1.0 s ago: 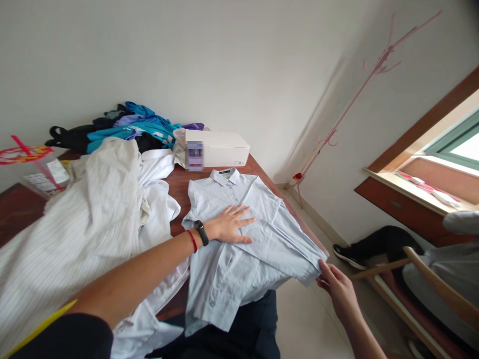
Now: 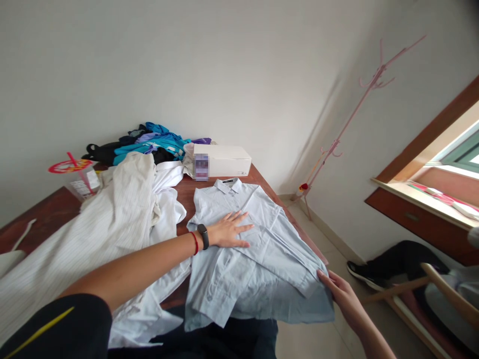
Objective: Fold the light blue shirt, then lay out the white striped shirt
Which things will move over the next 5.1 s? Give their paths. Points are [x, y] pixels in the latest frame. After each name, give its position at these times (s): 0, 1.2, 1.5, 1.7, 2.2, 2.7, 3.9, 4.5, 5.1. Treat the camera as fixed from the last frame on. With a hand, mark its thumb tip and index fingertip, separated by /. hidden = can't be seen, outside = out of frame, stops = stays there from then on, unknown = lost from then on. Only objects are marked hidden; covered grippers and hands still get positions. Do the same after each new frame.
light blue shirt: [251, 253] [244, 245] [244, 245] [242, 247] [241, 242] [241, 243] [241, 245] [244, 248] [248, 243]
left hand: [250, 248]/[254, 226] [197, 232]/[203, 214] [197, 232]/[201, 212] [198, 230]/[200, 210] [197, 229]/[200, 209] [197, 229]/[199, 208] [210, 334]/[217, 309] [221, 337]/[218, 335] [189, 218]/[202, 203]
right hand: [318, 272]/[318, 282] [205, 295]/[200, 260] [205, 296]/[201, 261] [204, 296]/[202, 261] [183, 322]/[184, 315] [174, 320]/[183, 307] [194, 271]/[207, 283] [200, 291]/[211, 286] [222, 286]/[219, 273]

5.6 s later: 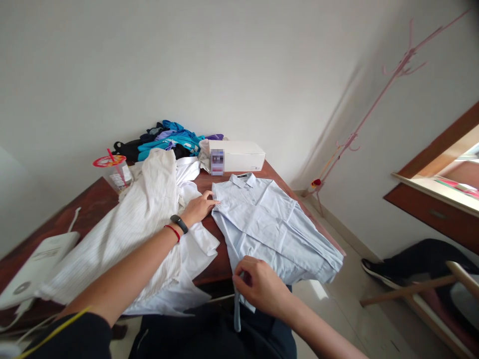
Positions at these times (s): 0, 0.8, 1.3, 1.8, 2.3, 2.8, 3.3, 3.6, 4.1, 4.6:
left hand: [215, 205]/[219, 204] [214, 204]/[218, 204] [214, 204]/[218, 204] [214, 204]/[218, 204] [214, 200]/[218, 200] [211, 198]/[217, 194] [238, 298]/[231, 297] [250, 304]/[247, 303] [233, 308]/[231, 321] [225, 296]/[223, 313]
right hand: [238, 279]/[237, 283] [252, 280]/[240, 283] [248, 279]/[234, 276] [239, 278]/[250, 290] [253, 270]/[251, 269] [252, 268]/[248, 256] [239, 269]/[231, 273] [240, 267]/[229, 267] [246, 253]/[243, 251] [242, 299]/[244, 309]

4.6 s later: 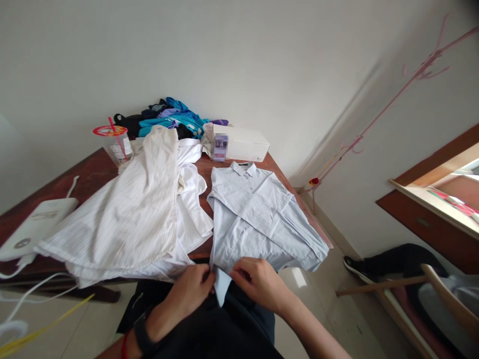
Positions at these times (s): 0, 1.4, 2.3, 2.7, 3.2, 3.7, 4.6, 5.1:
left hand: [217, 271]/[213, 285] [201, 192]/[218, 184] [228, 175]/[230, 180] [223, 172]/[225, 176] [236, 173]/[237, 167] [232, 169]/[225, 169] [212, 166]/[208, 166] [232, 206]/[229, 190]
right hand: [233, 274]/[234, 282] [235, 244]/[245, 261] [252, 247]/[245, 261] [258, 250]/[248, 257] [258, 255]/[258, 273] [254, 278]/[255, 288] [249, 290]/[260, 298] [243, 295]/[258, 306]

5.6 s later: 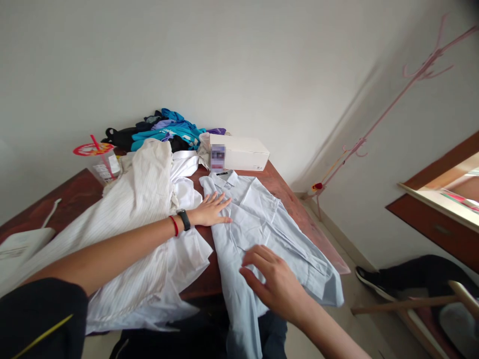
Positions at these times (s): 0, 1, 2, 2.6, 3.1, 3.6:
light blue shirt: [262, 243] [259, 230] [260, 231] [259, 234] [258, 244] [261, 244]
left hand: [233, 221]/[231, 198] [209, 174]/[208, 179] [212, 180]/[208, 176] [219, 205]/[218, 189] [218, 202]/[214, 182] [224, 210]/[221, 192]
right hand: [241, 270]/[241, 271] [211, 258]/[204, 227] [211, 253]/[205, 226] [211, 261]/[207, 226] [222, 300]/[213, 259] [253, 252]/[243, 244]

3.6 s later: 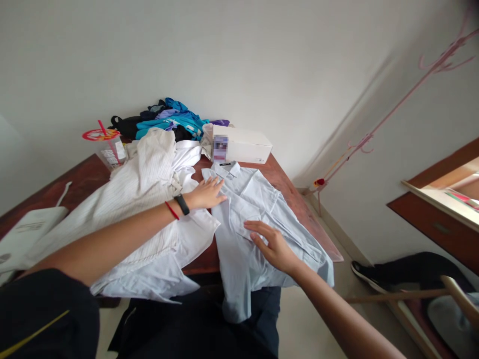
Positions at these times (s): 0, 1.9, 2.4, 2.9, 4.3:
light blue shirt: [258, 231] [259, 232] [255, 230] [253, 235] [250, 238]
right hand: [251, 236]/[241, 229] [202, 180]/[204, 174] [285, 199]/[283, 199] [327, 267]/[329, 275] unknown

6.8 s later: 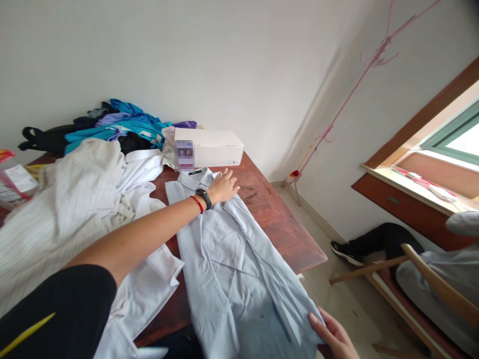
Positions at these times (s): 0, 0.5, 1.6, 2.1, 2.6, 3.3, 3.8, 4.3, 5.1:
light blue shirt: [234, 255] [233, 259] [230, 258] [235, 269] [235, 288] [221, 275] [214, 218] [211, 209] [213, 208]
left hand: [237, 188]/[235, 181] [246, 201]/[237, 185] outside/[288, 340] outside outside [181, 352]/outside [163, 192]/[164, 201] [169, 177]/[169, 181] [172, 185]/[175, 179]

